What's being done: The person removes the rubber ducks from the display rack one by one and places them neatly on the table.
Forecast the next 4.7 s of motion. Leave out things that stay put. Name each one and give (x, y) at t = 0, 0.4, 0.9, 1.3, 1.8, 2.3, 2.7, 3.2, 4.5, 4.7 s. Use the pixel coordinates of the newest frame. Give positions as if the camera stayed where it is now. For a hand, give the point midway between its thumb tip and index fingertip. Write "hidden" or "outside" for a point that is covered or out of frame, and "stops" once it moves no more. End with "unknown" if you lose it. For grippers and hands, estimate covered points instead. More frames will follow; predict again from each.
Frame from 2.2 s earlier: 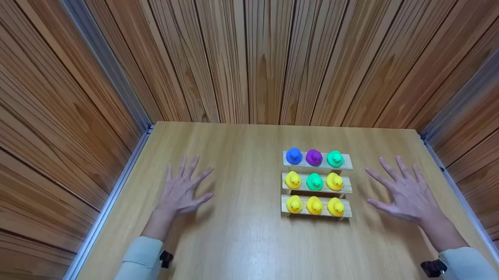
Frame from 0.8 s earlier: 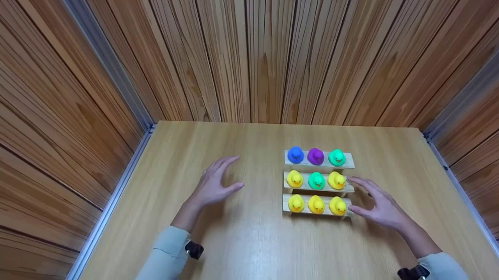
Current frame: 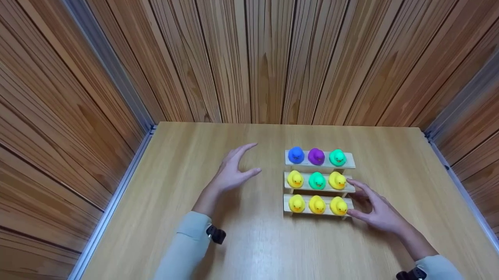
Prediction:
blue rubber duck: (296, 156) (296, 156) (296, 156) (296, 156) (296, 156) (296, 155) (294, 155) (290, 154) (258, 165) (258, 170)
left hand: (262, 156) (273, 151) (288, 149) (296, 151) (300, 153) (302, 153) (302, 153) (297, 152) (264, 165) (264, 169)

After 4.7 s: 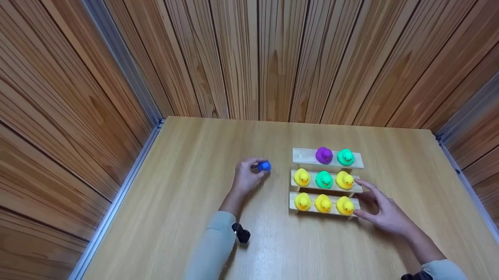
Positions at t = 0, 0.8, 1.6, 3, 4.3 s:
left hand: (270, 166) (268, 172) (270, 166) (309, 148) (332, 154)

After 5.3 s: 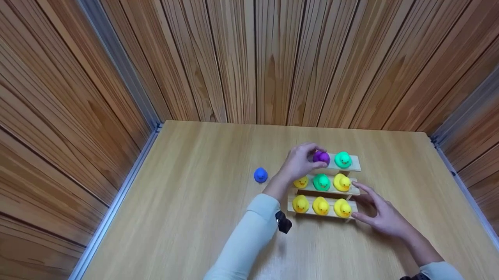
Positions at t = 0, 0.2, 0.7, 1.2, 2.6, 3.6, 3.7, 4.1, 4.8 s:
purple rubber duck: (321, 158) (320, 158) (317, 157) (316, 157) (270, 152) (247, 166) (246, 166) (247, 171) (247, 173)
left hand: (330, 158) (329, 158) (326, 158) (325, 158) (277, 152) (254, 165) (254, 166) (254, 170) (253, 173)

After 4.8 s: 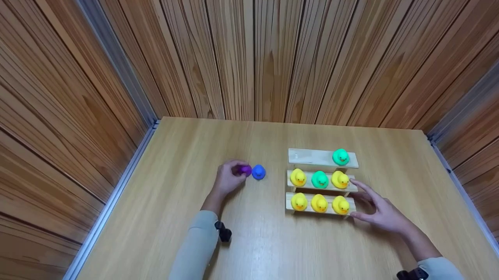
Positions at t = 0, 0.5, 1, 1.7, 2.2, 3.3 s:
left hand: (251, 170) (251, 168) (257, 159) (286, 153) (307, 151) (344, 148)

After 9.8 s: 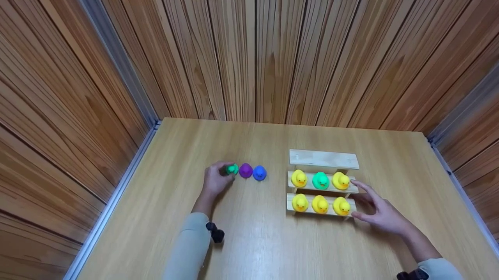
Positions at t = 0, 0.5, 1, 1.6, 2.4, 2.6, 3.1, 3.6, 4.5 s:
left hand: (238, 170) (238, 168) (242, 171) (262, 173) (295, 176) (299, 174) (308, 178) stops

